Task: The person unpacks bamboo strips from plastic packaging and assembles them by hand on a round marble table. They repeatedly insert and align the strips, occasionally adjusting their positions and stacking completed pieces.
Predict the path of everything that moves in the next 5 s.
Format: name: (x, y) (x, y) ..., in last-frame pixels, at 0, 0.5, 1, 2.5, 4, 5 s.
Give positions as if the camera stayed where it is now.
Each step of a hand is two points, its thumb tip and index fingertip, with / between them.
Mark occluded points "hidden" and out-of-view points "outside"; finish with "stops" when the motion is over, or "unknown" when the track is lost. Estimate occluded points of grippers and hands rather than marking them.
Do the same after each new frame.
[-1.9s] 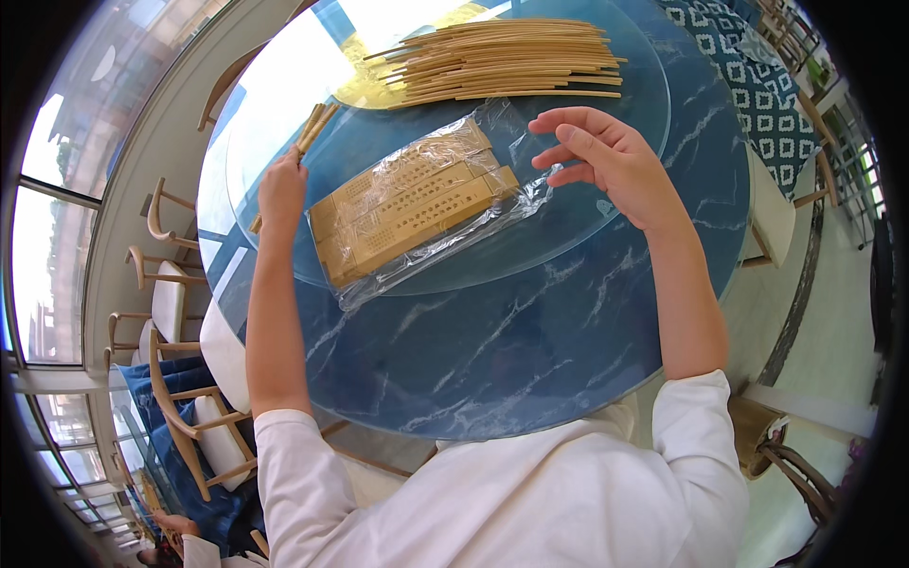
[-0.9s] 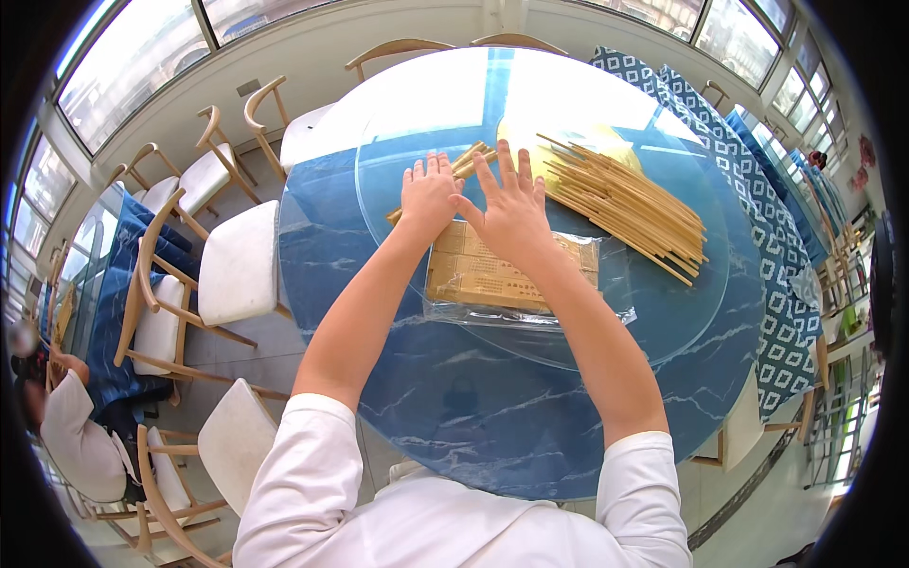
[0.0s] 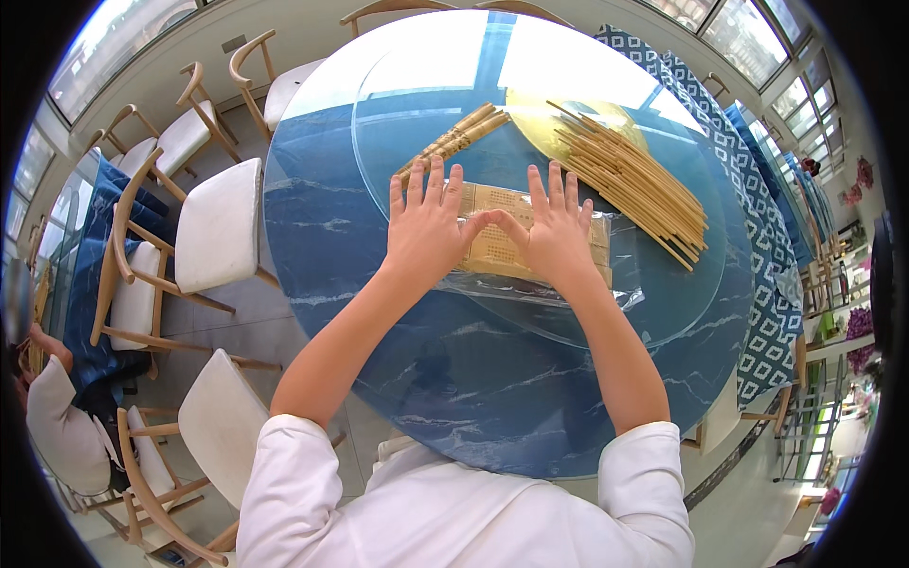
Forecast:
brown printed paper chopstick sleeve: hidden hidden hidden (528, 249) (741, 294) (648, 309)
single bamboo chopstick: (642, 227) (642, 227) (644, 228) (688, 263) stops
left hand: (490, 215)/(451, 165) (582, 303)/(575, 233) (592, 329)/(589, 264) unknown
right hand: (483, 211)/(530, 162) (583, 308)/(631, 263) (656, 235)/(654, 231) (601, 284)/(597, 260) (766, 282)/(768, 283) (711, 292)/(716, 268)

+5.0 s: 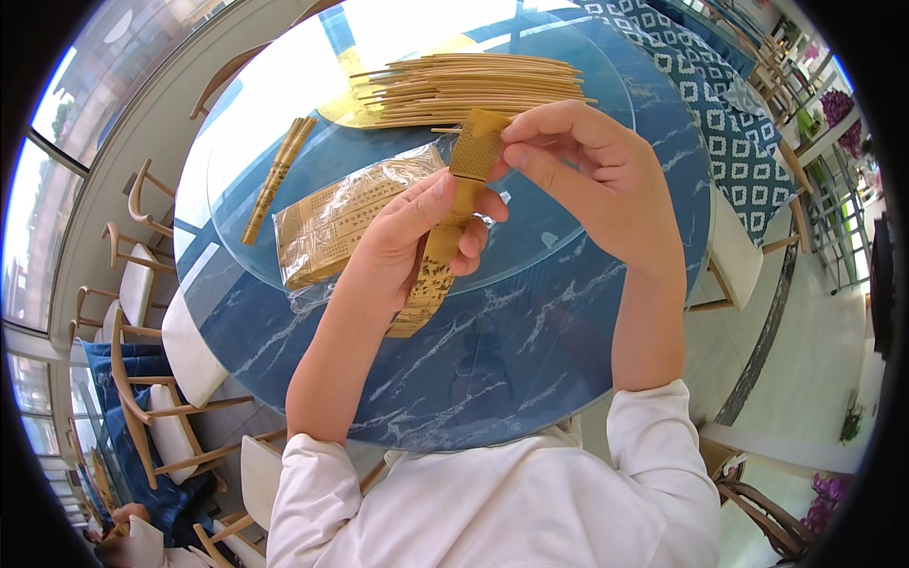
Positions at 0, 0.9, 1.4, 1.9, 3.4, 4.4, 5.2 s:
brown printed paper chopstick sleeve: (447, 227) (443, 229) (444, 231) (438, 238) (378, 226) stops
brown printed paper chopstick sleeve: hidden hidden hidden hidden (478, 199) (454, 215) (427, 218)
left hand: (433, 164)/(494, 165) (438, 160)/(490, 167) (441, 160)/(489, 170) (433, 152)/(479, 159) (403, 233)/(408, 215) (392, 252)/(395, 218) (390, 251)/(387, 207)
right hand: (515, 155)/(506, 123) (502, 154)/(494, 116) (504, 152)/(487, 110) (502, 134)/(495, 118) (560, 173)/(558, 171) (548, 220)/(551, 219) (517, 209)/(516, 182)

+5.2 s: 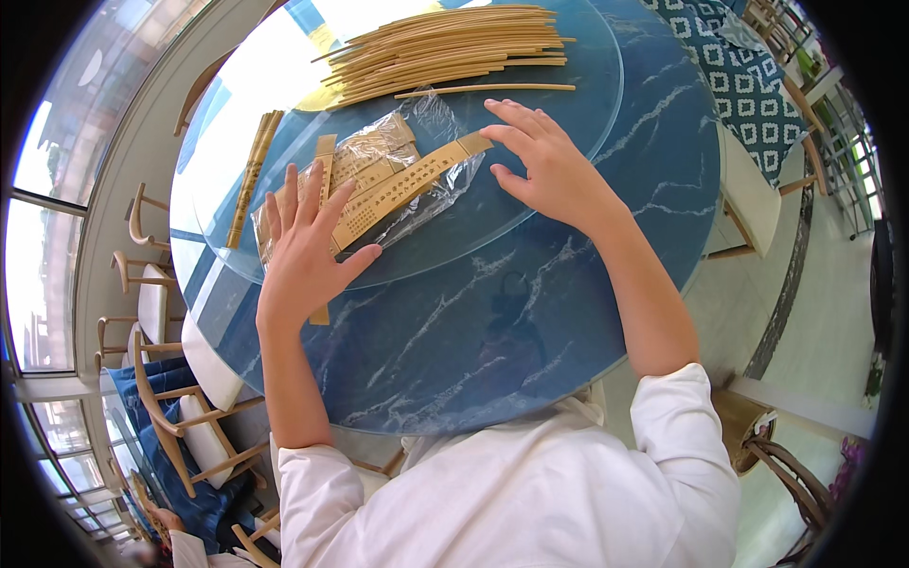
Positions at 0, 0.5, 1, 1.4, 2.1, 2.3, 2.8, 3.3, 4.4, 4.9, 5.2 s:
brown printed paper chopstick sleeve: (402, 189) (397, 193) (393, 187) (347, 183) (405, 215) (413, 224) (409, 227) (406, 223) (403, 226) (402, 239) (397, 260)
single bamboo chopstick: (487, 87) (487, 87) (482, 82) outside (599, 62) (603, 67) (606, 69) (608, 75) (621, 101) (616, 105) (573, 153)
left hand: (368, 230)/(357, 185) (464, 164)/(456, 125) (429, 150)/(431, 128) (335, 118)/(363, 107) (394, 169)/(428, 153) (406, 181)/(443, 162) (401, 179)/(444, 172) (402, 182)/(448, 170) (426, 191)/(459, 180) (429, 229)/(444, 191) (429, 259)/(431, 214)
right hand: (499, 165)/(492, 136) (554, 98)/(552, 78) (552, 76)/(553, 76) (710, 37)/(695, 18) (761, 38)/(733, 27) (756, 36)/(728, 24) (764, 40)/(738, 28) (761, 44)/(734, 35) (756, 41)/(734, 41) (747, 49)/(722, 49) (679, 97)/(656, 96)

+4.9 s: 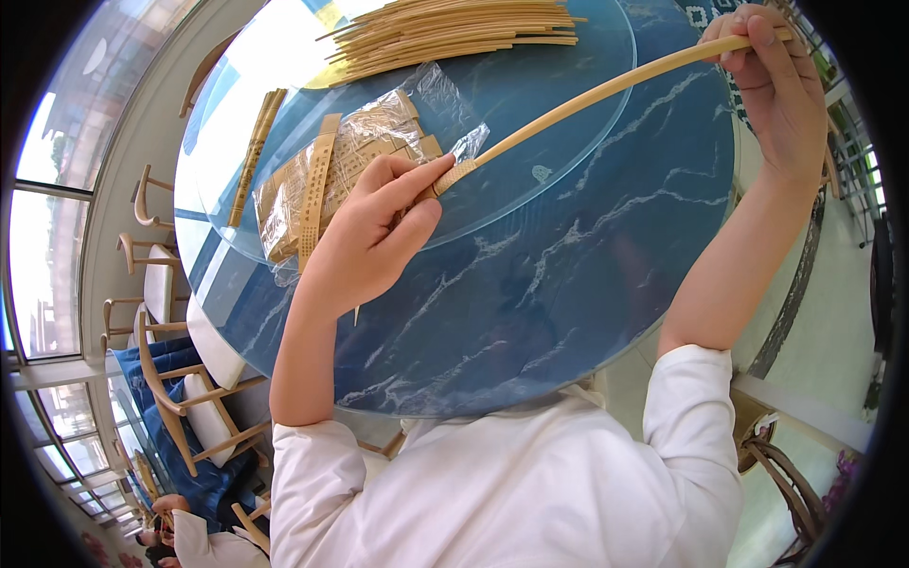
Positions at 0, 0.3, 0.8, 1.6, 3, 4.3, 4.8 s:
brown printed paper chopstick sleeve: (401, 217) (396, 239) (392, 239) (386, 233) (382, 229) (389, 235) (397, 228)
single bamboo chopstick: (625, 81) (581, 132) (555, 142) (544, 127) (539, 129) (553, 127) (553, 132)
left hand: (428, 207)/(445, 168) (429, 238)/(431, 192) (418, 238)/(428, 195) (394, 234)/(400, 195) (391, 236)/(397, 206) (394, 230)/(403, 194) (411, 232)/(410, 194)
right hand: (765, 33)/(738, 30) (693, 80)/(669, 76) (660, 84)/(638, 85) (669, 77)/(646, 82) (674, 78)/(656, 88) stops

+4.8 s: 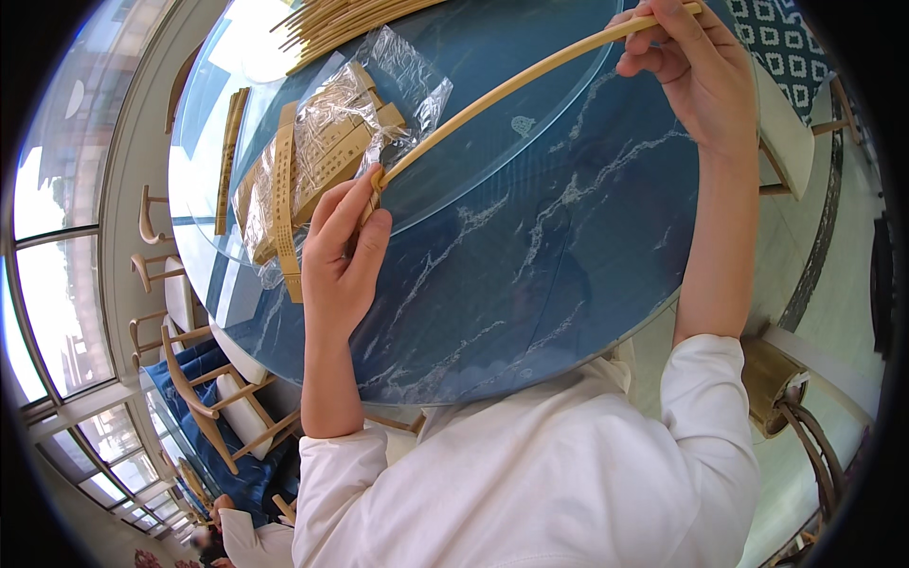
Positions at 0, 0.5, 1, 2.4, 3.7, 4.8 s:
brown printed paper chopstick sleeve: (366, 213) (365, 219) (359, 225) (354, 226) (352, 269) (360, 288)
single bamboo chopstick: (524, 75) (515, 82) (509, 87) (501, 227) (539, 116) (558, 156)
left hand: (382, 214)/(375, 173) (387, 213)/(381, 172) (387, 226)/(356, 162) (392, 220)/(329, 159) (346, 249)/(344, 208) (378, 232)/(381, 183)
right hand: outside/(650, 8) (645, 2)/(624, 15) outside/(635, 12) (368, 187)/(386, 196) unknown

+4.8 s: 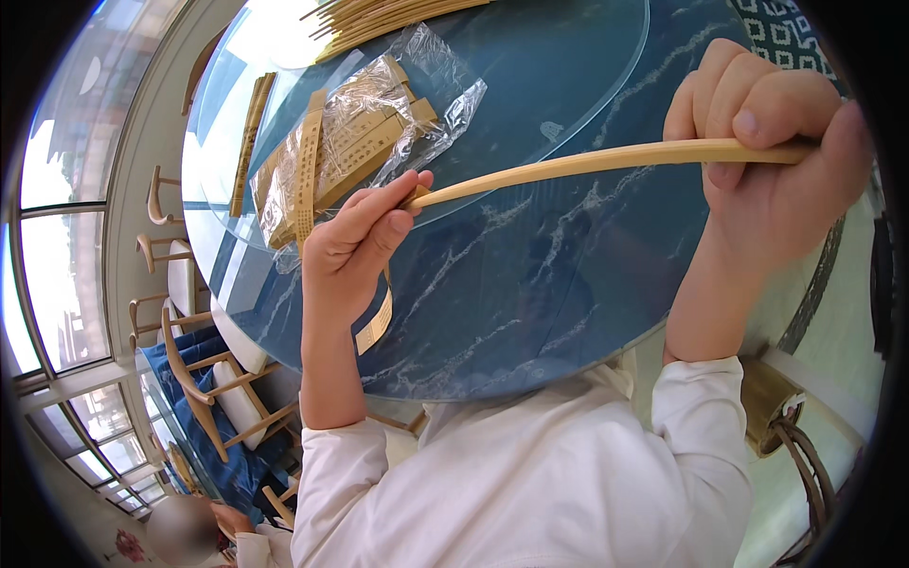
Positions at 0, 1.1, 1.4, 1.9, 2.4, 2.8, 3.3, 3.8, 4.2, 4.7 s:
brown printed paper chopstick sleeve: (385, 277) (373, 282) (382, 281) (381, 267) (384, 247) (418, 159) (407, 228) (399, 287) (419, 291) (379, 251)
single bamboo chopstick: (604, 159) (523, 109) (522, 118) (515, 117) (472, 146) (444, 125) (462, 156) (496, 271) (491, 256) (476, 207)
left hand: (408, 222)/(413, 175) (410, 188)/(441, 213) (452, 180)/(474, 203) (440, 189)/(460, 153) (453, 168)/(467, 137) (412, 164)/(425, 126) (440, 176)/(459, 140) (454, 306)/(463, 260) (447, 294)/(441, 265) (417, 243)/(394, 227)

